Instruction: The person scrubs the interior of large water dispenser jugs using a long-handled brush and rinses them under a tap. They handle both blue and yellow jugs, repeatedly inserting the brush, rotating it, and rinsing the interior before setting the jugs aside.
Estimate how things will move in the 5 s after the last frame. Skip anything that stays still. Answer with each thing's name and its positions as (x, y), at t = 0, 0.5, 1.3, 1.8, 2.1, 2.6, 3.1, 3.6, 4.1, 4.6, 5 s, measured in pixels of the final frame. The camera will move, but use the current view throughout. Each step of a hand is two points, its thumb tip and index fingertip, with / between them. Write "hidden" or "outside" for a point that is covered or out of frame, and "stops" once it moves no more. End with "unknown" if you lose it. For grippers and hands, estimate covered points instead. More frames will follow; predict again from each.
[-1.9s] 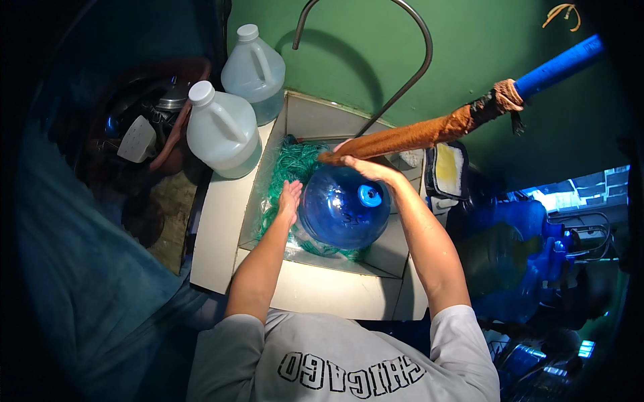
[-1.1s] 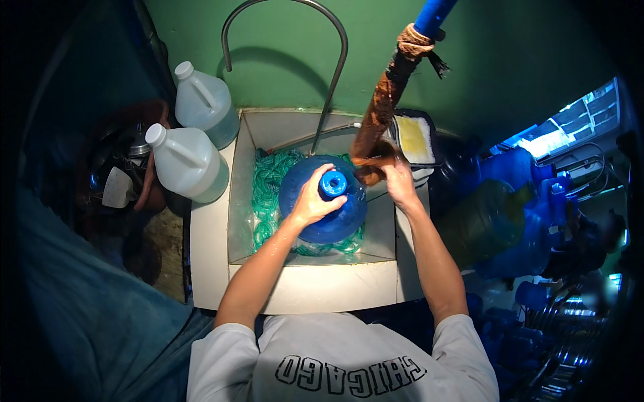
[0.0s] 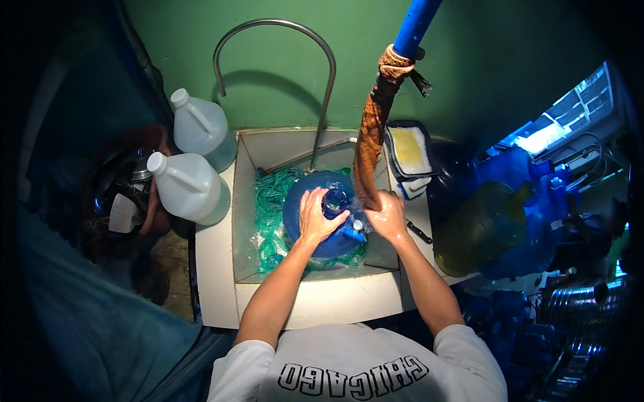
large translucent blue water jug: (324, 214) (326, 220) (337, 219) (333, 199) (347, 178) (320, 217) (322, 220) (324, 220) (327, 221) (380, 238) (382, 216)
hose with brown cloth sleeve: (373, 129) (361, 125) (373, 132) (387, 114) (416, 90) (364, 120) (356, 126) (367, 125) (359, 124) (384, 122) (384, 122)
left hand: (345, 211)/(328, 189) (345, 212)/(332, 193) (353, 179)/(342, 154) (354, 159)/(342, 117) (343, 131)/(335, 91) (353, 159)/(349, 137) (349, 157)/(328, 156) (338, 166)/(331, 166) (320, 143)/(322, 147) (286, 206)/(277, 199) (268, 206)/(260, 177)
right hand: (363, 199)/(368, 195) (330, 180)/(333, 170) (311, 205)/(330, 184) (326, 162)/(337, 147) (332, 129)/(344, 118) (333, 169)/(332, 161) (302, 191)/(307, 172) (307, 190)/(314, 179) (318, 195)/(328, 180) (513, 240)/(510, 220) (501, 249)/(496, 242)

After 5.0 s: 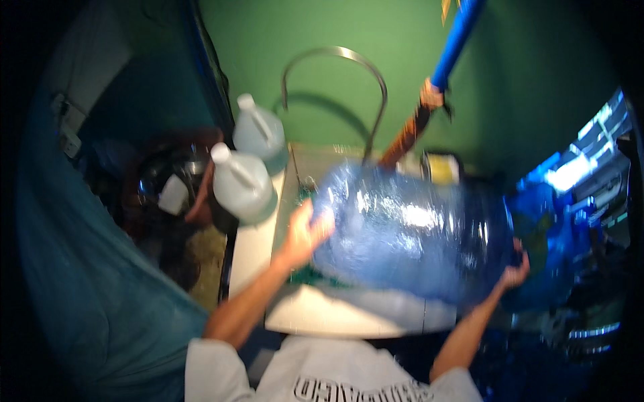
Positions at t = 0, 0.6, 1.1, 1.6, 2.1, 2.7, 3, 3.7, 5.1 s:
large translucent blue water jug: (413, 233) (369, 217) (300, 206) (312, 208) (316, 196) (314, 194) (312, 185) (306, 215) (360, 238)
hose with brown cloth sleeve: (408, 136) (408, 136) (408, 136) (408, 136) (408, 136) (408, 136) (408, 136) (408, 136) (396, 148)
left hand: (317, 210)/(311, 186) (282, 240)/(260, 187) (222, 222)/(230, 163) (272, 281)/(261, 176) (277, 291)/(264, 185) (288, 307)/(270, 193) (312, 306)/(300, 200) outside/(374, 290) (375, 143)/(385, 133)
right hand: (518, 277)/(513, 270) (425, 247)/(409, 235) (353, 244)/(344, 242) (350, 242)/(341, 236) (354, 239)/(342, 234) (354, 235)/(341, 232) (350, 230)/(336, 228) (349, 247)/(334, 247) (353, 198)/(364, 187)

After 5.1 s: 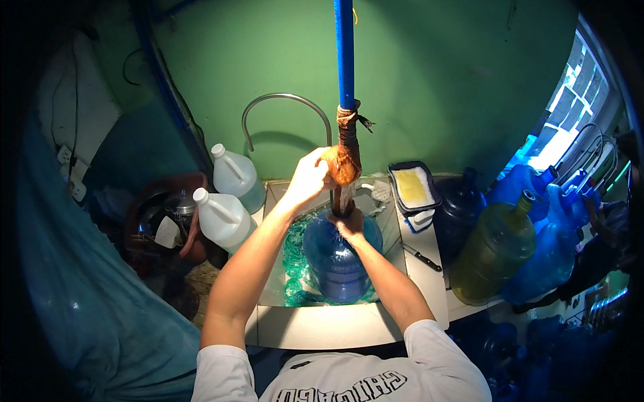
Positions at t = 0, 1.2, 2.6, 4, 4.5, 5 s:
large translucent blue water jug: (342, 253) (334, 242) (391, 248) (296, 253) (297, 251) (291, 254)
hose with brown cloth sleeve: (345, 163) (333, 168) (349, 160) stops
left hand: (327, 162)/(337, 152) (336, 201)/(328, 182) (314, 256)/(311, 237) (273, 320)/(278, 266) (288, 317)/(282, 269) (282, 325)/(276, 275)
right hand: (328, 218)/(338, 207) (318, 222)/(324, 216) (515, 220)/(505, 205) (355, 293)/(358, 294) (365, 306)/(367, 303) (365, 296)/(367, 297)

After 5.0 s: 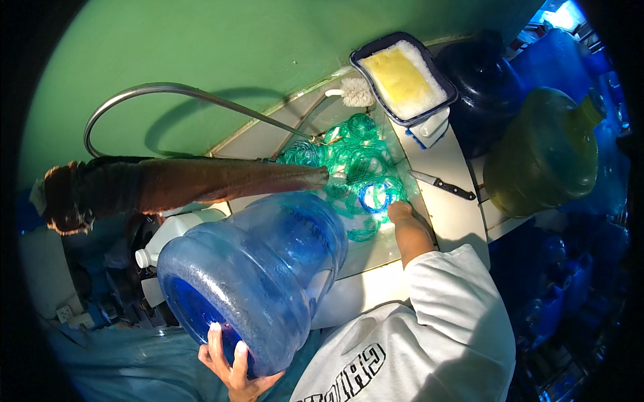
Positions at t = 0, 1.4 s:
left hand: (280, 364)/(240, 341) (268, 353)/(232, 332)
right hand: (389, 212)/(392, 211) (328, 188)/(322, 208)

